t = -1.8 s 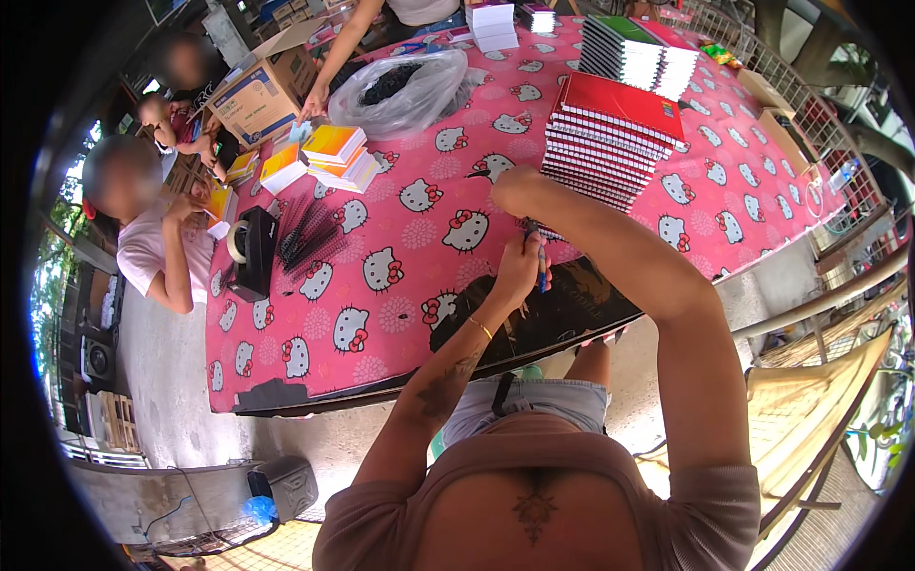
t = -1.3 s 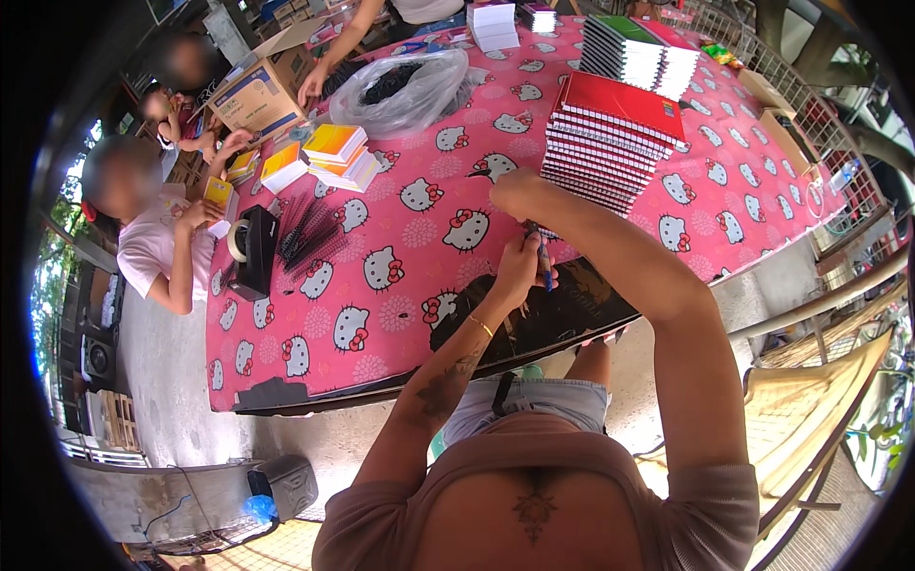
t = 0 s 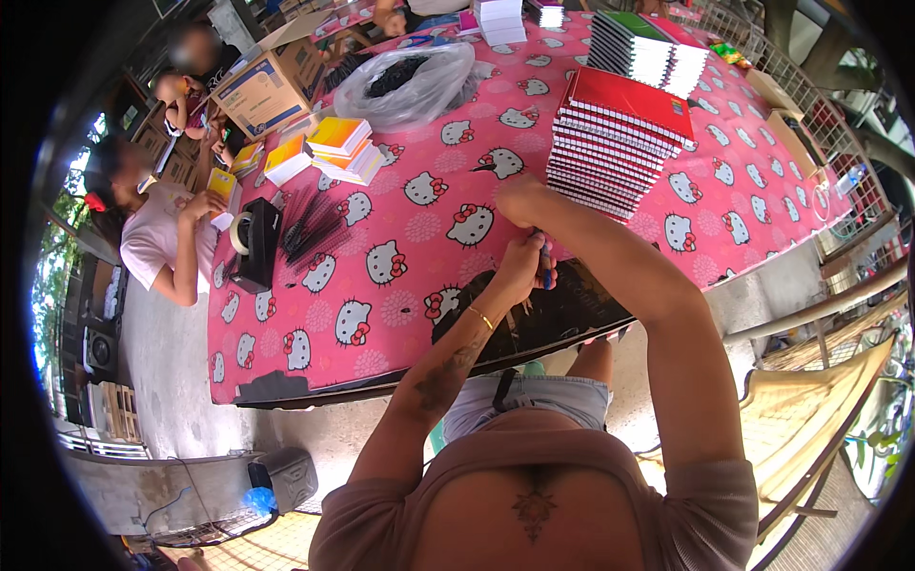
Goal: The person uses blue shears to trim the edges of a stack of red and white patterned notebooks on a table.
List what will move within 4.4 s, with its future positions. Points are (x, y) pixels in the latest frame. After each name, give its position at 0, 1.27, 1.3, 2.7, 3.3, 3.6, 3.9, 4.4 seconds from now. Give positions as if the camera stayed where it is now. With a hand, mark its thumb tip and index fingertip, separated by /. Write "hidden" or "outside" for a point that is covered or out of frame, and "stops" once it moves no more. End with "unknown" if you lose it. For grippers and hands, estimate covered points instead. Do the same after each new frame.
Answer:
blue-handled shears: (545, 261) (433, 283) (424, 275) (467, 203) (566, 165) (556, 146) (560, 178) (550, 173)
left hand: (540, 235)/(548, 251) (425, 267)/(439, 268) (417, 261)/(432, 262) (456, 208)/(467, 195) (544, 160)/(564, 155) (553, 161)/(552, 145) (544, 169)/(555, 156) (541, 173)/(543, 155)
right hand: (529, 217)/(522, 214) (505, 278)/(503, 272) (498, 272)/(496, 264) (640, 155)/(622, 71) (584, 140)/(552, 88) (584, 145)/(550, 89) (584, 147)/(552, 95) (588, 143)/(553, 97)

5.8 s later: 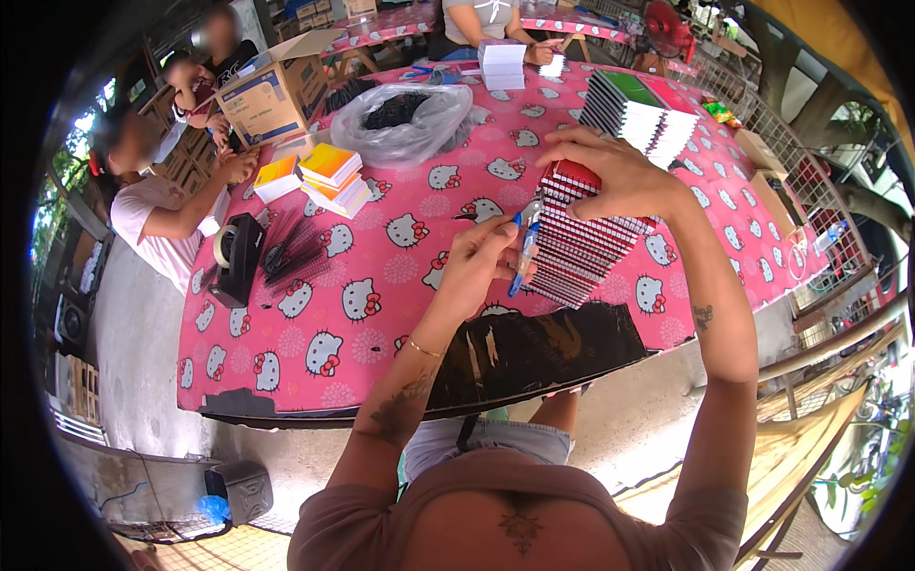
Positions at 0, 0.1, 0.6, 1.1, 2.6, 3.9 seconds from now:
blue-handled shears: (526, 240) (524, 241) (530, 246) (526, 249) (526, 255) (524, 266)
left hand: (510, 227)/(525, 222) (512, 229)/(522, 218) (509, 234)/(525, 229) (512, 239)/(523, 230) (508, 246)/(522, 246) (506, 258)/(521, 257)
right hand: (577, 212)/(548, 165) (578, 213)/(549, 166) (578, 212)/(550, 165) (577, 211)/(548, 164) (657, 558)/(633, 555) (634, 252)/(701, 214)

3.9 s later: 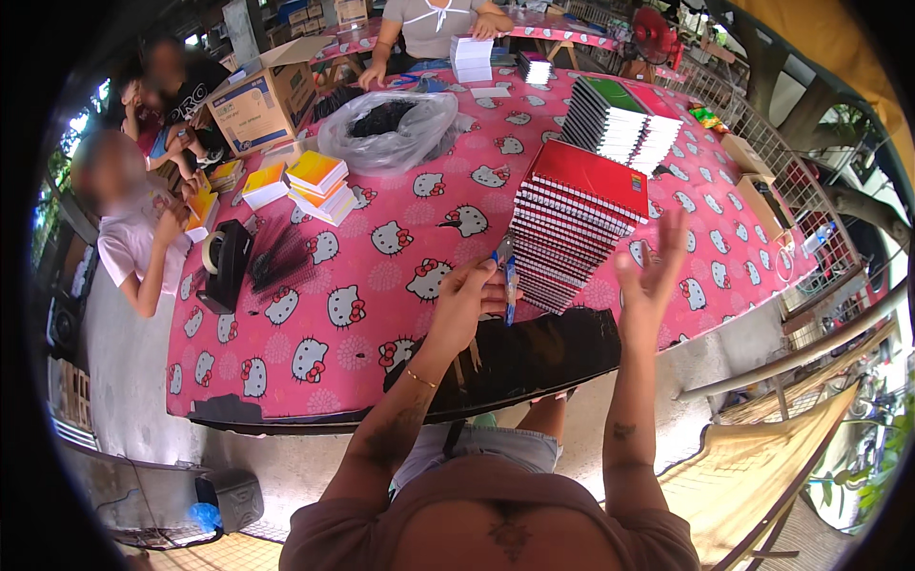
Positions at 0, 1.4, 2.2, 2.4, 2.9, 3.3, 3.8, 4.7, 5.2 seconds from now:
blue-handled shears: (506, 273) (502, 277) (498, 280) (495, 283) (497, 283) (495, 279) (493, 272) (498, 291) (493, 287)
left hand: (488, 264)/(502, 264) (486, 264)/(499, 262) (482, 266)/(495, 270) (487, 273)/(495, 270) (479, 266)/(493, 272) (483, 268)/(495, 275) (494, 278)/(491, 266) (482, 279)/(495, 285) (488, 281)/(494, 280)
right hand: (614, 257)/(683, 218) (567, 241)/(608, 210) stops

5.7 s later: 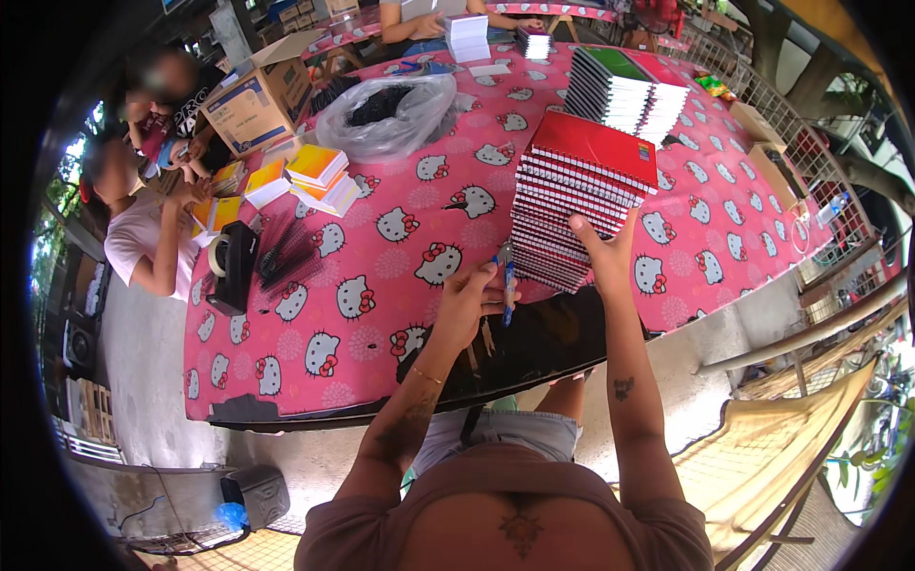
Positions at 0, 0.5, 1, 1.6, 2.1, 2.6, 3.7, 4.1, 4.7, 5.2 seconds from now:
blue-handled shears: (506, 274) (508, 276) (508, 281) (504, 279) (504, 283) (503, 286) (498, 292) stops
left hand: (490, 265)/(503, 267) (493, 266)/(508, 272) (493, 273)/(506, 276) (491, 273)/(503, 277) (490, 275)/(502, 278) (491, 277)/(502, 284) (494, 284)/(492, 282) (488, 280)/(497, 287) stops

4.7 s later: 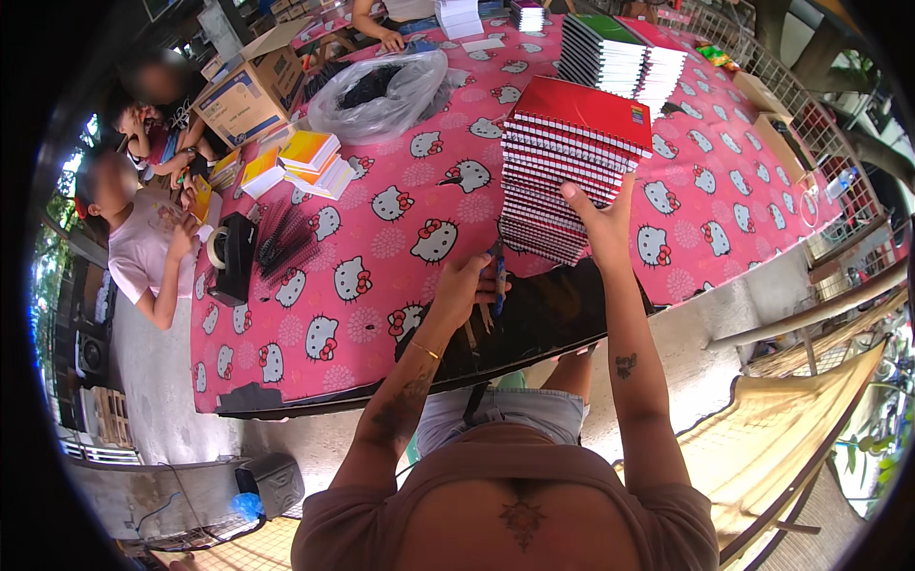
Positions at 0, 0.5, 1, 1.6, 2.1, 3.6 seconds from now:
blue-handled shears: (497, 267) (495, 272) (494, 273) (494, 272) (497, 256) (417, 245)
right hand: (565, 188)/(610, 150) (565, 188)/(608, 151) (566, 199)/(620, 152) (551, 263)/(602, 208) (550, 264)/(601, 209) (588, 244)/(589, 225)

